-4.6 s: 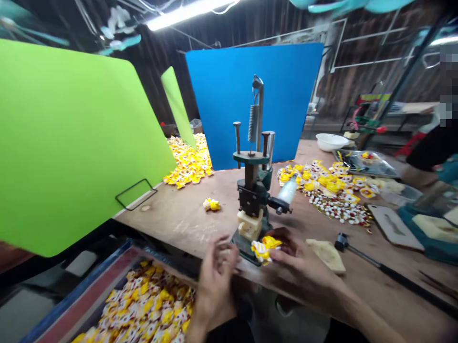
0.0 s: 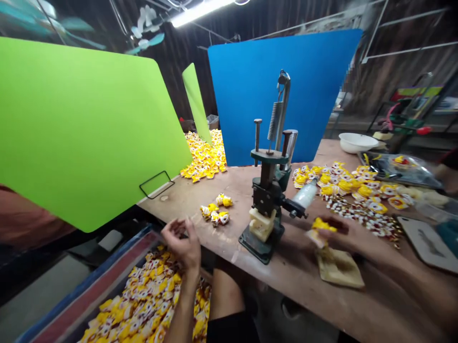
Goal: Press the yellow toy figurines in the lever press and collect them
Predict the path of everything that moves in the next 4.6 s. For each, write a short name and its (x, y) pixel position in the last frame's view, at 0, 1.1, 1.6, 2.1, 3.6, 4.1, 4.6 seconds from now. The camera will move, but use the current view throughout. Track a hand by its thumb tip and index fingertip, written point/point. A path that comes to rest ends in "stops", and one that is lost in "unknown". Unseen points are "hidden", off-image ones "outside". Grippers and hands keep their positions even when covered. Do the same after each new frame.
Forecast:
press lever with white sleeve: (305, 196) (275, 219) (304, 194) (304, 194) hidden (306, 195) (306, 195)
yellow toy figurine: hidden hidden (253, 227) (229, 215) (233, 216) (233, 216) hidden
yellow toy figurine: hidden hidden hidden (307, 171) (255, 228) (257, 226) (231, 219)

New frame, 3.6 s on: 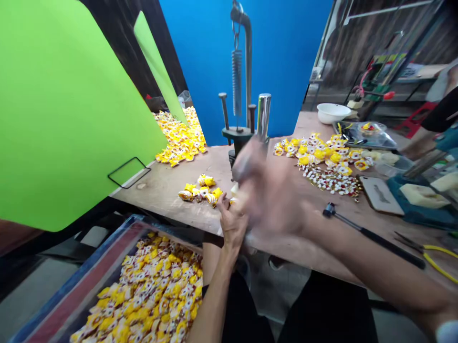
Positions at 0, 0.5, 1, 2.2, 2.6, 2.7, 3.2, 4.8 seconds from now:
press lever with white sleeve: hidden (281, 165) (281, 165) (282, 166) (263, 196) (250, 165) (282, 175) (264, 189)
yellow toy figurine: (234, 202) (234, 200) (212, 199) (212, 188) stops
yellow toy figurine: hidden hidden hidden (237, 202) (234, 206) (235, 204) (214, 202) (208, 188)
left hand: (248, 209)/(235, 203) (241, 200)/(232, 197) (216, 203)/(207, 196) (247, 208)/(233, 196) (237, 210)/(242, 219) (241, 208)/(240, 210) (219, 208)/(207, 203) unknown

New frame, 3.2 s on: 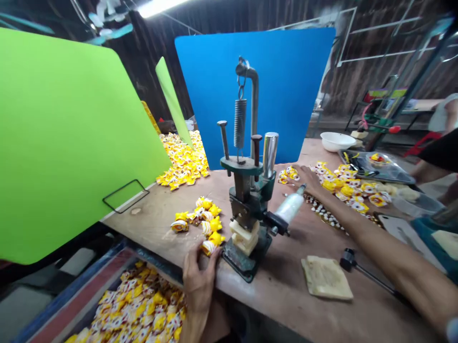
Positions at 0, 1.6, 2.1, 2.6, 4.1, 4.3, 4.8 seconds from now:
press lever with white sleeve: (290, 207) (274, 252) (293, 209) (293, 209) (303, 214) (294, 210) (294, 210)
yellow toy figurine: (212, 244) (207, 228) (207, 228) (207, 228) (207, 228) (207, 228) hidden
yellow toy figurine: (291, 173) hidden (208, 250) (202, 239) (202, 239) (202, 239) hidden
yellow toy figurine: hidden hidden hidden hidden (238, 246) (236, 245) (183, 234)
right hand: (288, 178)/(294, 173) (228, 317)/(241, 294) unknown

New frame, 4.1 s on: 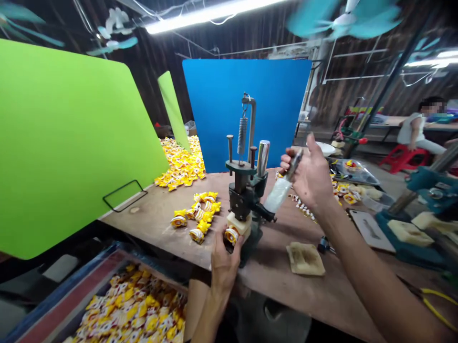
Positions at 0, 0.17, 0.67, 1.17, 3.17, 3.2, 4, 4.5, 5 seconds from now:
press lever with white sleeve: (278, 193) (277, 202) (277, 202) (277, 202) (277, 202) (277, 202) (277, 202) (277, 202) (254, 230)
yellow toy figurine: (231, 234) (230, 234) (182, 227) (198, 220) stops
yellow toy figurine: hidden hidden (294, 183) (258, 256) (192, 236) stops
yellow toy figurine: hidden hidden hidden hidden (277, 177) (279, 177) (229, 250) (234, 235) (229, 237)
left hand: (239, 233)/(231, 227) (237, 235)/(227, 228) (189, 229)/(176, 228) (225, 263)/(201, 244) (198, 239)/(181, 233) (200, 238)/(180, 231) (234, 261)/(222, 257) (245, 247)/(225, 228) (233, 242)/(227, 234)
right hand: (286, 156)/(276, 174) (293, 183)/(291, 195) (290, 185)/(292, 180) (258, 251)/(258, 243) (276, 180)/(274, 177) (276, 181)/(273, 177) (274, 273)/(271, 251) (293, 198)/(286, 202) (307, 136)/(288, 152)

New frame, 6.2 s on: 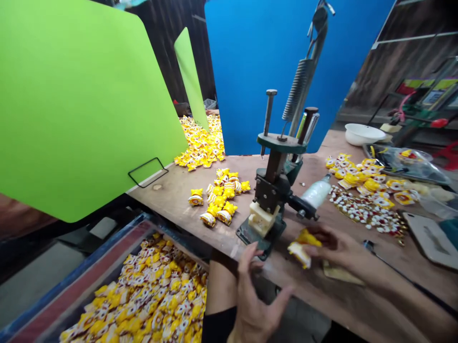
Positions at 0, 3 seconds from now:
yellow toy figurine: (303, 248) (231, 214)
left hand: (279, 279)/(252, 249) (206, 216)/(188, 210)
right hand: (306, 245)/(302, 233) (334, 201)/(333, 208)

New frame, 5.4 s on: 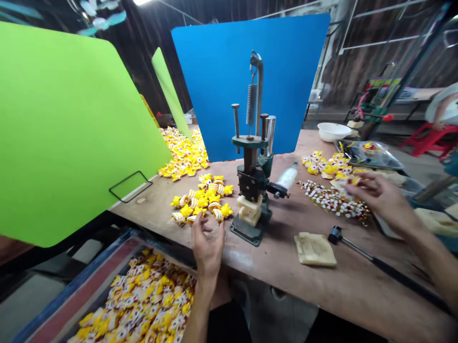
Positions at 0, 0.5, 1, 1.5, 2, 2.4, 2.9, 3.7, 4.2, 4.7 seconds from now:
press lever with white sleeve: (287, 178) (287, 178) (287, 176) (283, 183) (289, 184) (289, 184) (289, 184) (271, 201) (288, 186) (288, 186)
yellow toy figurine: (345, 183) (243, 217) (244, 215) (226, 223) (206, 232) (204, 222) (204, 222) (204, 222) hidden hidden
yellow toy figurine: hidden hidden hidden hidden (307, 164) (310, 182) (243, 221) (216, 219) (201, 218) (204, 220)
left hand: (225, 223)/(208, 212) (248, 224)/(236, 216) (258, 219)/(229, 206) unknown
right hand: (344, 185)/(351, 178) (279, 233)/(277, 219) (315, 144)/(296, 155) (271, 193)/(263, 183) (304, 168)/(309, 162) (310, 176)/(309, 177) (274, 218)/(270, 223) (230, 263)/(243, 234) unknown

